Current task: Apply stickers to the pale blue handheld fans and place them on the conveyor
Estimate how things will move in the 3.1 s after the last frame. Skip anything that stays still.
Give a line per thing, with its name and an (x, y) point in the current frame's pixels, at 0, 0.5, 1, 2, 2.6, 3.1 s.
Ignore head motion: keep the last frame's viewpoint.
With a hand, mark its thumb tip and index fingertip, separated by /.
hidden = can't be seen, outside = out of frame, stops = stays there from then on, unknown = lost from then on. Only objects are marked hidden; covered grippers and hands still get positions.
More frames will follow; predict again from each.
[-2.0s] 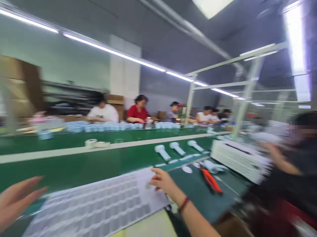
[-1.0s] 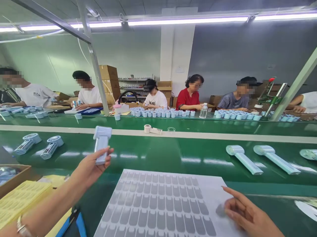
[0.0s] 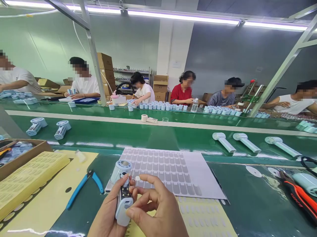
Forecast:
pale blue handheld fan: (122, 191) (122, 191) (121, 189) (109, 200) (111, 200) (124, 195)
small printed clear label: hidden hidden hidden (130, 215) (131, 216) (123, 218)
left hand: (128, 179)/(129, 178) (128, 178)/(130, 178) (127, 177)/(127, 178) (120, 198)/(122, 190) (123, 196)/(125, 189) (120, 181)/(123, 182)
right hand: (129, 216)/(132, 181) (129, 212)/(131, 180) (117, 216)/(128, 175) (136, 218)/(135, 220) (134, 219)/(133, 221) (127, 218)/(128, 217)

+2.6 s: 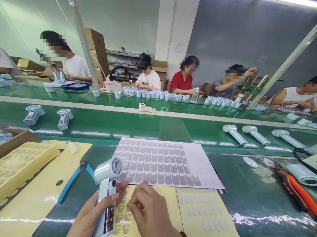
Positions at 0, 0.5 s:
pale blue handheld fan: (107, 194) (121, 189)
small printed clear label: (128, 207) (120, 216)
left hand: (119, 190)/(122, 181) (116, 175)/(119, 174)
right hand: (132, 210)/(131, 212) (124, 214)/(125, 215)

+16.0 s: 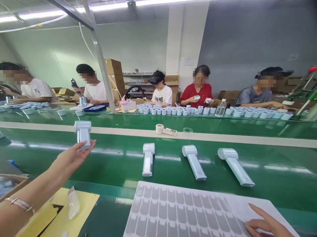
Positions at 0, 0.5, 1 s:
pale blue handheld fan: (83, 134) outside outside
left hand: (90, 142)/(92, 137) outside outside

